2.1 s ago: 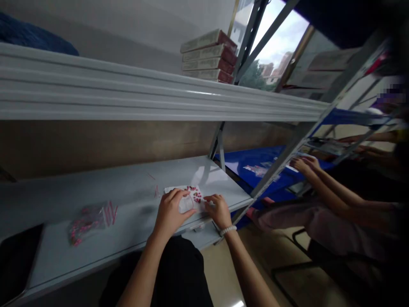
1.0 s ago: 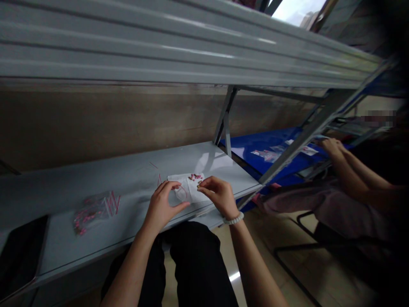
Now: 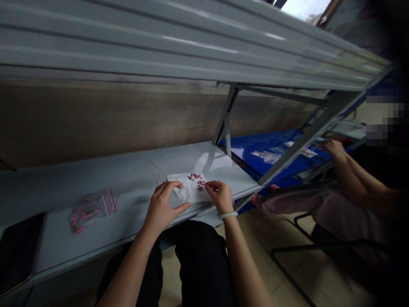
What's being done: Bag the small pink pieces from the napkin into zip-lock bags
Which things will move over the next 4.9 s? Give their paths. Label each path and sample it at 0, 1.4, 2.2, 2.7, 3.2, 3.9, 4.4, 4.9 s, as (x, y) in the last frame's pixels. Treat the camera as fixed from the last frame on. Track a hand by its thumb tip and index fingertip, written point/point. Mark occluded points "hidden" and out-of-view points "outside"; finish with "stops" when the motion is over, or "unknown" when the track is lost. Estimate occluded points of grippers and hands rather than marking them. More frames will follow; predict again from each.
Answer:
small pink piece: hidden hidden (200, 188) (196, 184) (176, 189) hidden hidden hidden
small pink piece: hidden hidden hidden hidden hidden (199, 188) (181, 190) hidden
right hand: (206, 185)/(204, 185) (203, 188)/(202, 188) (203, 188)/(203, 188) (197, 184)/(196, 184) (178, 190)/(175, 190) (201, 190)/(200, 189) (183, 190)/(182, 188) (202, 178)/(201, 179)

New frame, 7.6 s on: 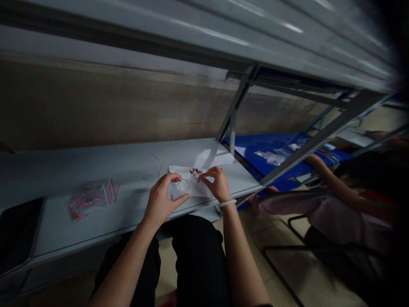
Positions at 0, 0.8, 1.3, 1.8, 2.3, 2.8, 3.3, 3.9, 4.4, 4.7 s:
clear zip-lock bag: (179, 188) (178, 188) (172, 185) (167, 193) (164, 190) (169, 192) (172, 200) stops
small pink piece: (199, 178) (183, 182) hidden hidden hidden hidden hidden hidden hidden hidden
left hand: (189, 193)/(182, 178) (188, 191)/(183, 178) (174, 186)/(175, 174) (165, 179)/(165, 179) (158, 180)/(156, 182) (162, 184)/(162, 177) (172, 193)/(175, 194) (171, 192)/(171, 193) (168, 189)/(167, 192) (167, 189)/(166, 191)
right hand: (202, 177)/(201, 175) (184, 183)/(183, 181) (174, 189)/(180, 174) (178, 185)/(178, 173) (176, 184)/(177, 185) (178, 187)/(180, 187) (176, 195)/(177, 196) (176, 193)/(177, 195) stops

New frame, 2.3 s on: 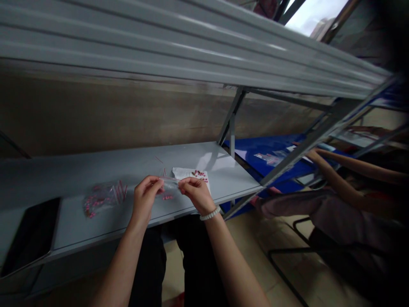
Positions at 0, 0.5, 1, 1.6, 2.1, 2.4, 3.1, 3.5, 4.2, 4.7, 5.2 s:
clear zip-lock bag: (169, 188) (173, 190) (177, 198) (176, 197) (177, 198) (177, 196) (177, 194) (173, 194) (168, 198) (116, 192) (103, 198)
left hand: (164, 180)/(162, 182) (167, 184)/(167, 177) (177, 192)/(179, 192) (176, 191)/(176, 192) (172, 188)/(172, 191) (172, 188)/(171, 190) (169, 187)/(166, 188) (163, 185)/(164, 188) (160, 186)/(164, 187) (105, 196)/(114, 187) (91, 203)/(88, 200)
right hand: (179, 183)/(180, 185) (181, 186)/(183, 187) (180, 193)/(180, 194) (180, 192)/(181, 193) (181, 190)/(182, 192) (181, 189)/(182, 191) (184, 187)/(186, 189) (183, 190)/(181, 187) (171, 191)/(174, 194) (126, 185)/(129, 186) (121, 204)/(118, 203)

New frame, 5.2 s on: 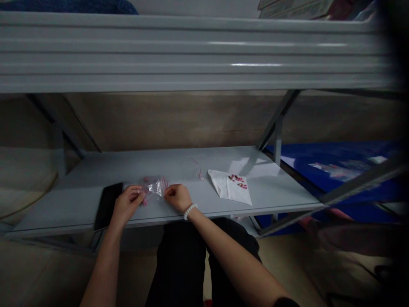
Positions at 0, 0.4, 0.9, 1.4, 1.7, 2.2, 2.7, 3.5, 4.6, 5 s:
clear zip-lock bag: (153, 189) (151, 197) (154, 198) stops
clear zip-lock bag: (194, 174) (194, 174) (194, 174) (196, 177) (197, 190) (190, 207) (207, 210) (225, 217) (214, 215) (213, 214)
left hand: (145, 192)/(142, 189) (140, 201)/(139, 195) (147, 212)/(148, 208) (191, 193)/(196, 186) (190, 205)/(194, 199) (184, 222)/(191, 217) (187, 225)/(195, 214) (220, 209)/(218, 216) (208, 212)/(209, 217) (205, 212)/(205, 218)
right hand: (166, 197)/(164, 196) (165, 201)/(164, 195) (171, 199)/(172, 192) (199, 183)/(194, 180) (203, 190)/(200, 188) (196, 208)/(192, 205) (210, 208)/(209, 198) (219, 217)/(218, 209) (212, 212)/(213, 213) (215, 209)/(212, 208)

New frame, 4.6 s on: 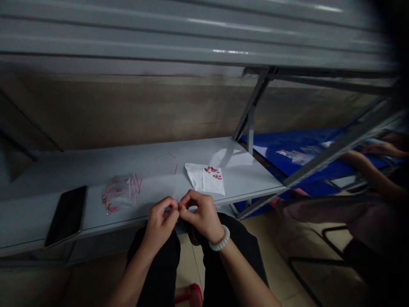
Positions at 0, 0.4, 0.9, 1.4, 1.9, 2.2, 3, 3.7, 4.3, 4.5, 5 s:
clear zip-lock bag: (178, 211) (178, 210) (180, 209) (175, 212) (176, 206) (176, 204) (170, 204) (176, 202) (172, 201) (172, 198) (185, 197)
left hand: (177, 207)/(177, 213) (174, 207)/(173, 214) (184, 214)/(181, 187) (185, 214)/(184, 195) (176, 208)/(163, 180) (168, 198)/(167, 194) (177, 216)/(168, 186) (187, 214)/(176, 186) (178, 206)/(171, 187) (165, 200)/(171, 188) (176, 195)/(187, 188)
right hand: (180, 207)/(181, 208) (184, 203)/(180, 203) (184, 202)/(177, 207) (180, 210)/(178, 211) (184, 202)/(182, 203) (185, 203)/(187, 202) (182, 203)/(181, 201) (189, 196)/(190, 201) (196, 190)/(192, 196) (209, 180)/(204, 185) (227, 176)/(225, 174)

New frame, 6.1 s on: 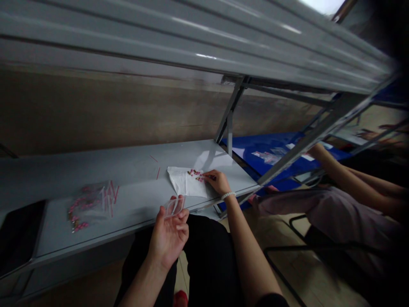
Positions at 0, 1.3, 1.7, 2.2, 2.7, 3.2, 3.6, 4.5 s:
clear zip-lock bag: (172, 208) (172, 209) (172, 207) (169, 211) (168, 207) (164, 209) (162, 208) (167, 207)
small pink piece: (203, 176) (178, 209) hidden hidden hidden hidden hidden hidden
small pink piece: hidden hidden hidden (203, 178) (202, 176) (180, 196) (174, 196) hidden
left hand: (163, 205)/(174, 197) (167, 204)/(173, 199) (164, 203)/(171, 199) (172, 208)/(167, 198) (173, 208)/(163, 196) (171, 208)/(161, 196) (169, 206)/(160, 195) (172, 206)/(163, 196)
right hand: (205, 177)/(202, 176) (182, 207)/(182, 204) (192, 190)/(189, 186) (204, 178)/(203, 177) (201, 179)/(200, 178) (181, 197)/(180, 196) (176, 199)/(174, 195) (201, 178)/(202, 179)

